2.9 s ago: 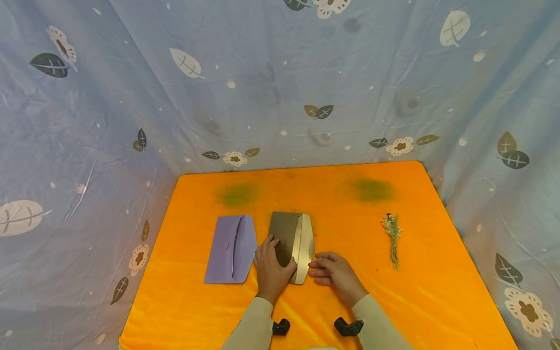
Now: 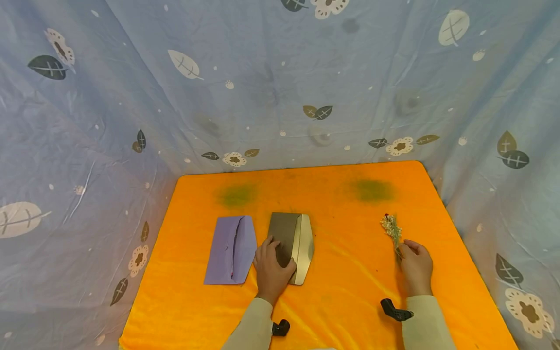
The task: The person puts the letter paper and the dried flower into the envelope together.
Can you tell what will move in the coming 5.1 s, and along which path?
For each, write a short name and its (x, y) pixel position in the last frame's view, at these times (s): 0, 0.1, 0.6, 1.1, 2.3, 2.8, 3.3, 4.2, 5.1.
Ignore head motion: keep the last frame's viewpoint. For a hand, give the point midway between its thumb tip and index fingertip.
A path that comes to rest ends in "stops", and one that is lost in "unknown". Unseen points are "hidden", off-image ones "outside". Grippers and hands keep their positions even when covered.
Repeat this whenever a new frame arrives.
small dried flower bunch: (395, 236) (393, 236) (387, 238) (383, 235) (379, 234) (381, 235) (378, 238) (364, 239) (341, 241)
right hand: (407, 243) (403, 242) (393, 243) (394, 236) (386, 234) (392, 235) (388, 235) (372, 237) (349, 237)

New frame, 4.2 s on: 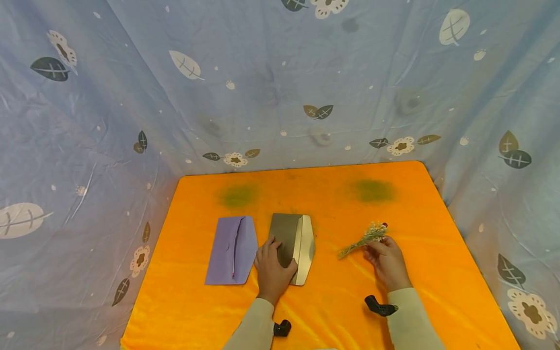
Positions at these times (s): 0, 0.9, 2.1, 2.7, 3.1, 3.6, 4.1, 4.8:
small dried flower bunch: (366, 239) (342, 241) (321, 245) (317, 247) (315, 248) (313, 247) (310, 243) (306, 243)
right hand: (374, 238) (351, 237) (329, 245) (324, 248) (324, 251) (321, 248) (318, 245) (315, 246)

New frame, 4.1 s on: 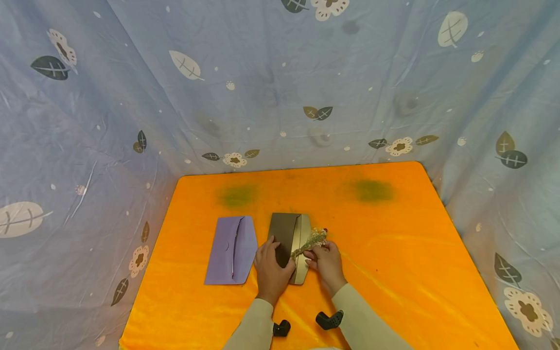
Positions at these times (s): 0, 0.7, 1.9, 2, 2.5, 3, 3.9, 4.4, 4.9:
small dried flower bunch: (310, 243) (306, 243) (299, 241) (299, 241) (300, 238) (296, 237) (296, 233) stops
right hand: (317, 245) (315, 246) (307, 245) (306, 244) (306, 241) (299, 241) (298, 242) (298, 242) (293, 240)

